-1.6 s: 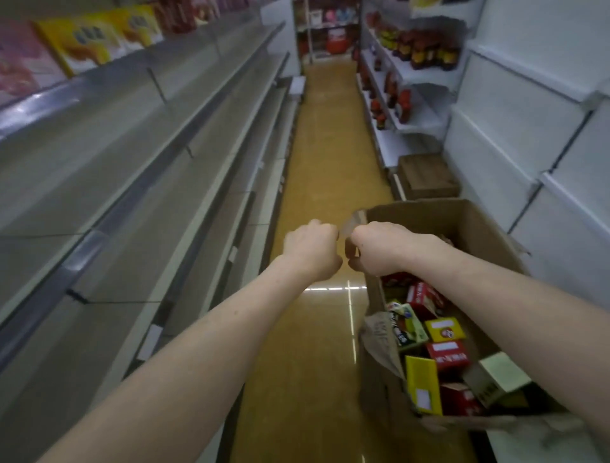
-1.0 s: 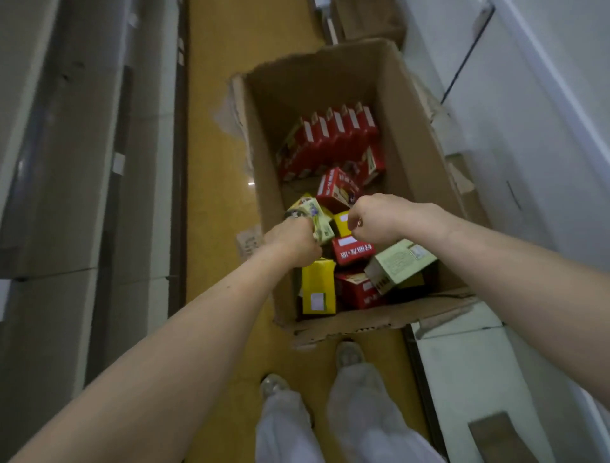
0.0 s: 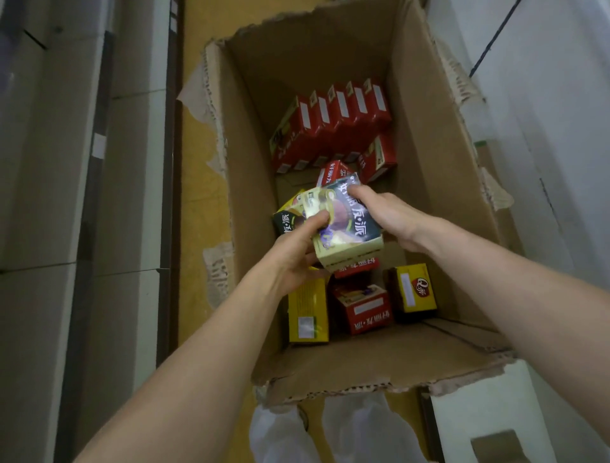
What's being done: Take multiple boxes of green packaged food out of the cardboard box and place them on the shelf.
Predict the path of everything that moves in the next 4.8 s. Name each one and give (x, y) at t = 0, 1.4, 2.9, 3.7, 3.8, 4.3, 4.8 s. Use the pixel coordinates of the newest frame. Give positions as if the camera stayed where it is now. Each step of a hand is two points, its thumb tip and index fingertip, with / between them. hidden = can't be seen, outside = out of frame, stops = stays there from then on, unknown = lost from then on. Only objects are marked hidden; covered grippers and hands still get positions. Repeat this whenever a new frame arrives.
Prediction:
green pie snack box: (342, 223) (301, 194) hidden hidden hidden hidden hidden
left hand: (332, 216)/(336, 226) (302, 193)/(266, 174) unknown
right hand: (346, 186)/(341, 213) (296, 226)/(297, 227) unknown

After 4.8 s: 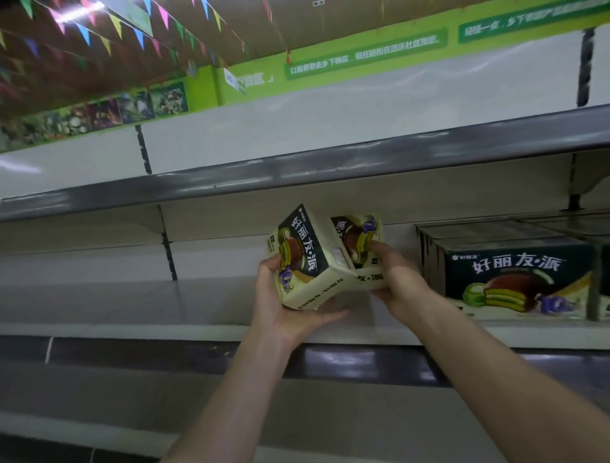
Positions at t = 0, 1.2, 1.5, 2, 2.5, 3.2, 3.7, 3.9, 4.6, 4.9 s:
green pie snack box: (309, 259) (341, 223) (358, 230) (335, 231) (373, 269) (383, 274) (380, 270) (376, 271) (380, 278) (380, 278)
green pie snack box: (359, 250) (370, 266) (372, 272) (377, 264) (377, 264) (377, 264) hidden hidden hidden hidden
left hand: (294, 252)/(324, 252) (328, 216)/(345, 222) (344, 220)/(364, 228) (320, 222)/(340, 223) (361, 270)/(362, 267) (381, 288)/(377, 266) (388, 277)/(364, 238) (373, 281)/(352, 237) (462, 344)/(452, 328) outside
right hand: (364, 247)/(363, 254) (374, 268)/(392, 227) (386, 258)/(392, 240) (360, 206)/(362, 223) (384, 264)/(370, 233) (385, 265)/(379, 245) (379, 272)/(369, 242) (381, 275)/(364, 242) (476, 365)/(468, 337) outside

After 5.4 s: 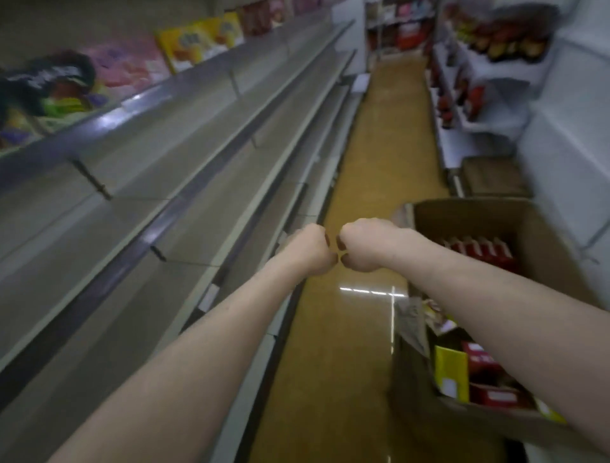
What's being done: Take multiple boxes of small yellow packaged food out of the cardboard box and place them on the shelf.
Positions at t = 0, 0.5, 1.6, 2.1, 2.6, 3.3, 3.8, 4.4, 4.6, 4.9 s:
yellow egg-yolk pie box: (452, 373) (452, 373) (482, 338) (480, 336) (483, 303) (386, 179) (125, 143) outside outside outside
yellow Q cake box: hidden hidden (458, 367) (442, 369) (453, 330) (381, 231) (122, 217) outside outside outside
left hand: (335, 253)/(329, 248) (483, 315)/(471, 311) (469, 329)/(464, 325) (458, 389)/(427, 356) (463, 322)/(447, 325) (367, 218)/(365, 223) (101, 200)/(117, 203) outside outside outside
right hand: (344, 254)/(339, 247) (500, 312)/(498, 311) (485, 325)/(484, 336) (481, 334)/(486, 329) (488, 294)/(491, 294) (396, 162)/(386, 176) (131, 112)/(138, 141) outside outside outside

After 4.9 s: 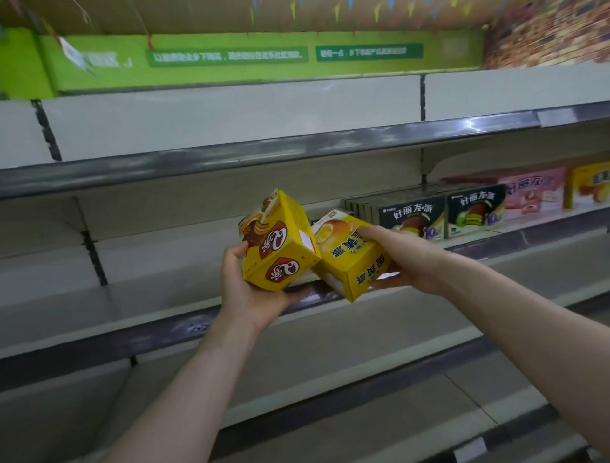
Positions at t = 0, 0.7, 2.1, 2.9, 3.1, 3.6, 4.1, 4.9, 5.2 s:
yellow egg-yolk pie box: (348, 255) (320, 251) (273, 243) (284, 234) stops
yellow Q cake box: (278, 241) (272, 228) (236, 216) (251, 216) (245, 221) (261, 249) (259, 238) (241, 225) (233, 243)
left hand: (257, 242)/(287, 234) (258, 222)/(283, 222) (222, 207)/(243, 208) (242, 207)/(253, 213) (236, 214)/(245, 221) (262, 240)/(260, 225) (241, 232)/(262, 244) (235, 238)/(230, 228) (224, 244)/(222, 229)
right hand: (356, 230)/(355, 241) (328, 228)/(324, 218) (280, 241)/(269, 218) (285, 218)/(278, 207) (270, 191)/(269, 194) (284, 225)/(270, 210) (276, 246)/(259, 213) (257, 223)/(257, 198) (278, 235)/(266, 224)

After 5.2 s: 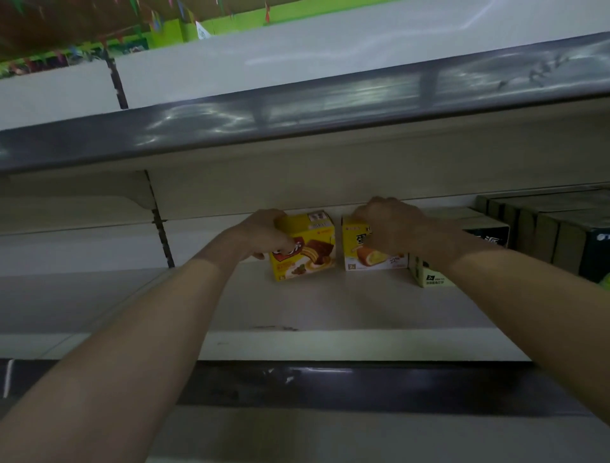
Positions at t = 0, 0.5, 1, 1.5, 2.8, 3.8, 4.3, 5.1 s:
yellow egg-yolk pie box: (372, 244) (369, 244) (372, 242) (372, 241) (381, 262) stops
yellow Q cake box: (303, 246) (318, 245) (310, 243) (311, 242) (304, 268) stops
left hand: (290, 247)/(293, 224) (334, 262)/(331, 215) (330, 256)/(329, 216) (331, 250)/(331, 213) outside unknown
right hand: (366, 244)/(353, 224) (362, 244)/(351, 214) (363, 249)/(357, 217) (367, 255)/(363, 221) outside unknown

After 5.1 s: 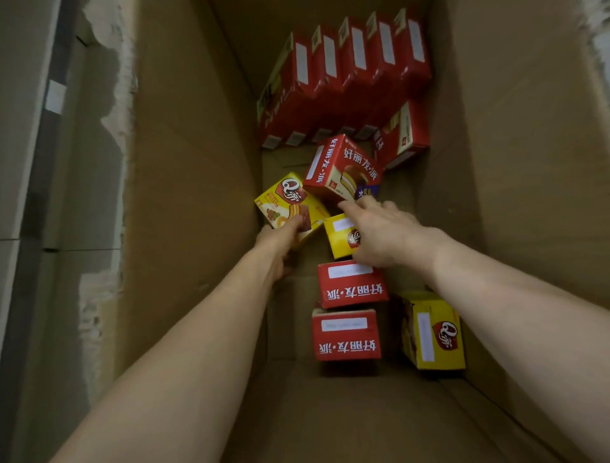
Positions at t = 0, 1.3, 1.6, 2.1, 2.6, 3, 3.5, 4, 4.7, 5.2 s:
yellow Q cake box: (291, 205) (266, 157) (187, 57) hidden hidden hidden hidden hidden hidden hidden
yellow Q cake box: (347, 235) (348, 189) (333, 102) hidden hidden hidden hidden hidden hidden hidden
left hand: (303, 214)/(289, 225) (279, 153)/(282, 169) (119, 23)/(244, 76) unknown
right hand: (354, 256)/(340, 200) (345, 200)/(356, 141) (325, 59)/(326, 24) unknown

